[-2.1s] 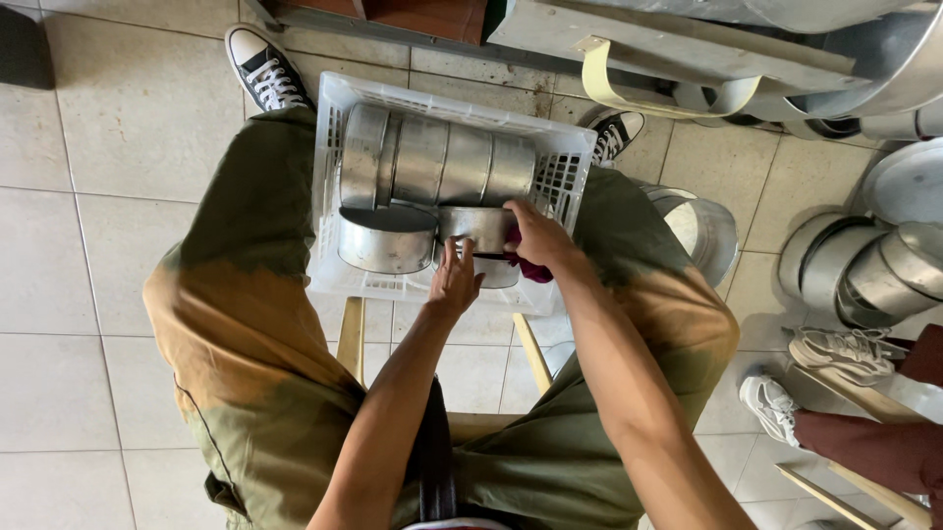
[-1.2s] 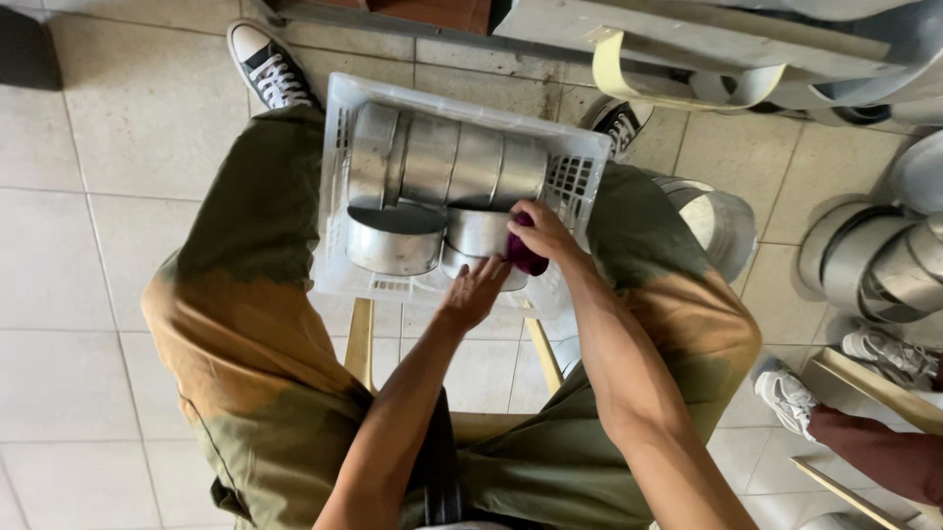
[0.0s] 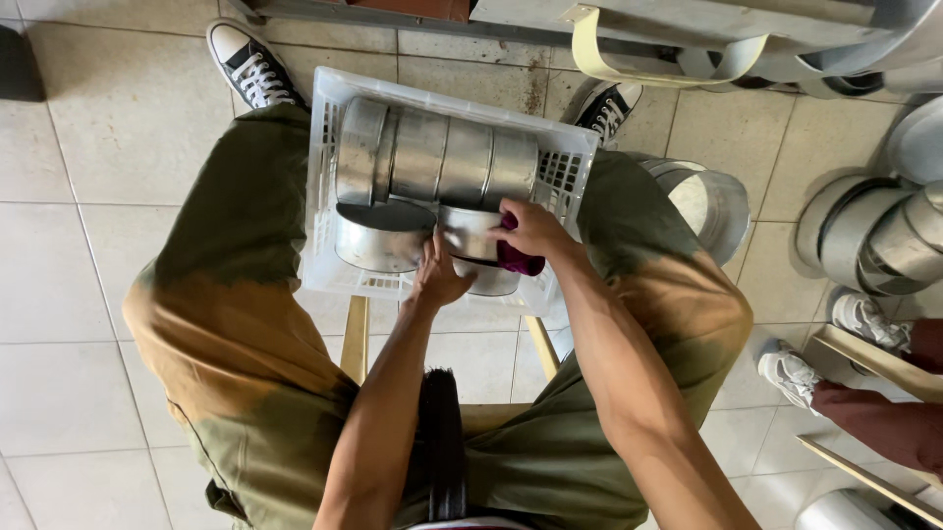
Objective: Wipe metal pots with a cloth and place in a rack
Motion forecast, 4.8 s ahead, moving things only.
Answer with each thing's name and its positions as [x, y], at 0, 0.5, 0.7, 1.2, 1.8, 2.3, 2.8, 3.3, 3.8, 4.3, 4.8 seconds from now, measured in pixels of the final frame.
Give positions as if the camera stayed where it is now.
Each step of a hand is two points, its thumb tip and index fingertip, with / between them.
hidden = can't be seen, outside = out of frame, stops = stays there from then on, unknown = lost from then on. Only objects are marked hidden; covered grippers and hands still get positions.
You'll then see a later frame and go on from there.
purple cloth: [517, 253] [561, 228] [577, 229] [543, 266] [531, 274] [541, 269] [543, 261] [532, 260] [533, 280] [514, 306] [502, 296]
shallow round metal pan: [471, 231] [493, 215] [505, 206] [484, 239] [475, 251] [484, 243] [488, 229] [479, 230] [480, 234] [476, 232] [472, 225]
shallow round metal pan: [489, 278] [496, 276] [493, 265] [503, 301] [478, 311] [502, 311] [510, 303] [507, 305] [496, 299] [483, 284] [475, 273]
left hand: [481, 270]/[444, 222] [480, 264]/[447, 231] [484, 273]/[465, 245] [492, 275]/[488, 269] [447, 321]/[451, 252] [463, 304]/[483, 269] [474, 299]/[496, 274] [468, 294]/[501, 263] [478, 297]/[467, 256] [479, 269]/[437, 235] [470, 265]/[431, 229]
right hand: [486, 234]/[501, 217] [533, 179]/[543, 177] [556, 176]/[565, 177] [516, 221]/[525, 225] [497, 231]/[516, 235] [516, 233]/[520, 226] [519, 224]/[526, 208] [517, 223]/[515, 210] [498, 280]/[513, 216] [487, 277]/[519, 214] [478, 265]/[512, 210]

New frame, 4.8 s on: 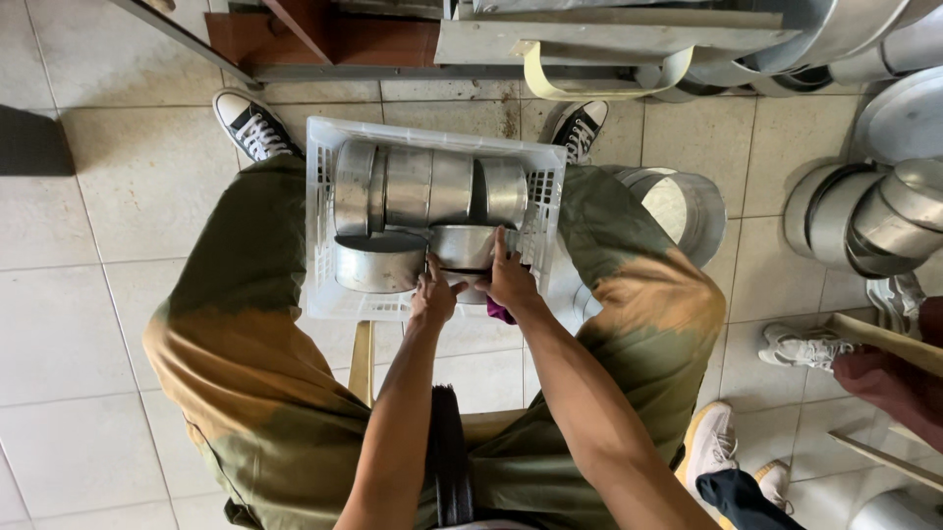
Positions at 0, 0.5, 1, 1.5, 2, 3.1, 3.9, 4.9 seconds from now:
purple cloth: [500, 309] [504, 263] [506, 266] [513, 254] [583, 252] [564, 271] [407, 330] [464, 324]
shallow round metal pan: [466, 246] [458, 249] [460, 250] [465, 236] [524, 205] [510, 209] [387, 226] [367, 180]
shallow round metal pan: [470, 287] [478, 289] [471, 290] [479, 285] [481, 267] [488, 276] stops
left hand: [469, 285]/[429, 255] [479, 298]/[471, 282] [493, 325]/[491, 291] [495, 296]/[427, 256] [476, 303]/[475, 273] [394, 270]/[403, 255] [431, 267]/[349, 200] [398, 218]/[355, 166]
right hand: [474, 282]/[500, 228] [475, 223]/[483, 223] [478, 223]/[488, 222] [488, 212]/[492, 212] [585, 181]/[586, 192] [560, 210]/[563, 227] [406, 282]/[401, 269] [436, 292]/[444, 273]

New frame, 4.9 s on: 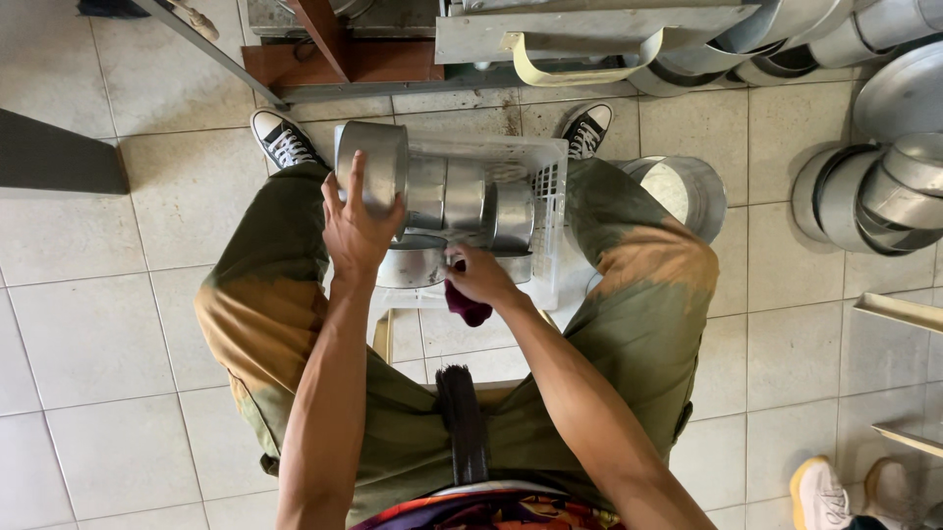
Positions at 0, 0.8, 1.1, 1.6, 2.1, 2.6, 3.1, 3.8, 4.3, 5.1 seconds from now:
purple cloth: [467, 302] [495, 229] [492, 224] [505, 235] [577, 223] [569, 251] [565, 258] [539, 264] [522, 252] [484, 272]
shallow round metal pan: [371, 166] [409, 204] [421, 206] [430, 195] [512, 177] [571, 178] [549, 192] [534, 208] [514, 190] [430, 217]
shallow round metal pan: [513, 215] [503, 186] [500, 180] [503, 180] [500, 185] [497, 189] [496, 192] [497, 182] stops
left hand: [401, 202]/[360, 153] [419, 228]/[383, 181] [433, 235]/[400, 186] [440, 218]/[389, 177] [520, 172]/[482, 155] [522, 227]/[529, 202] [509, 208]/[509, 206] [480, 201]/[486, 168] [439, 206]/[440, 173] [386, 199]/[377, 204]
right hand: [438, 271]/[447, 256] [516, 193]/[514, 195] [506, 192]/[507, 192] [501, 207]/[519, 181] [500, 236]/[558, 187] [557, 198]/[624, 190] [545, 208]/[603, 201] [514, 226]/[575, 210] [499, 204]/[557, 196] [452, 221]/[481, 214]

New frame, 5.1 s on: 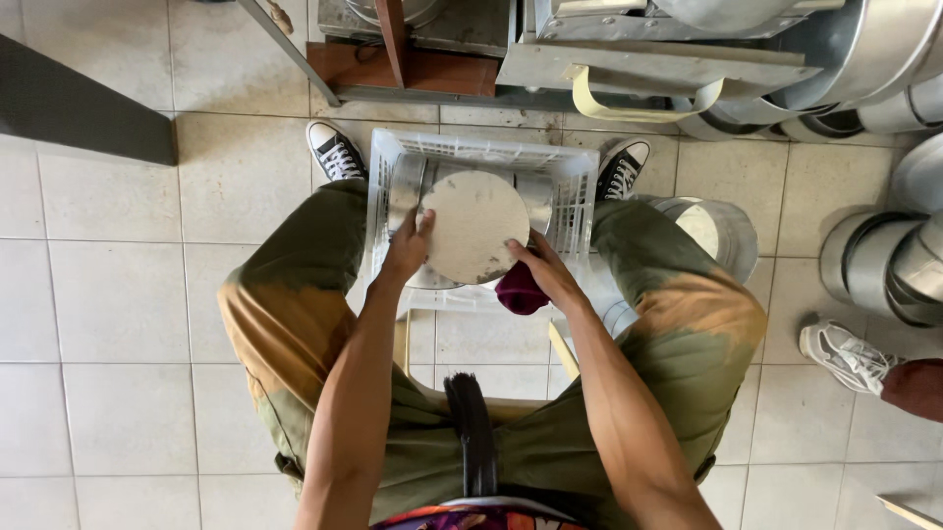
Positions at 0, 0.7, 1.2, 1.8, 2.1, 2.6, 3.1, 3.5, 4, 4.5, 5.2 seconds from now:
purple cloth: [520, 289] [496, 310] [608, 246] [669, 213] [862, 280] [691, 361] [650, 342] [769, 409] [856, 308] [635, 215] [519, 235]
shallow round metal pan: [471, 227] [433, 246] [434, 244] [446, 257] [446, 257] [446, 257] [446, 257] [446, 257] [446, 257] [446, 257] hidden
deep round metal pot: hidden hidden hidden [684, 341] [684, 341] [684, 341] [668, 337] [730, 350] [708, 260] [487, 230] [466, 230]
left hand: [429, 204]/[417, 207] [427, 256]/[417, 216] [489, 273]/[499, 250] [663, 181]/[677, 179] [863, 243]/[854, 231] [784, 332]/[792, 325] [762, 343]/[755, 334] [826, 317]/[853, 318] [562, 278]/[573, 258] [395, 210]/[424, 237] [385, 212]/[429, 238]
right hand: [498, 236]/[522, 231] [468, 289]/[486, 264] [603, 239]/[636, 205] [615, 260]/[678, 200] [866, 291]/[895, 273] [685, 341]/[693, 347] [624, 340]/[630, 331] [771, 409]/[768, 396] [880, 307]/[851, 270] [637, 235]/[656, 217] [518, 253]/[522, 204]

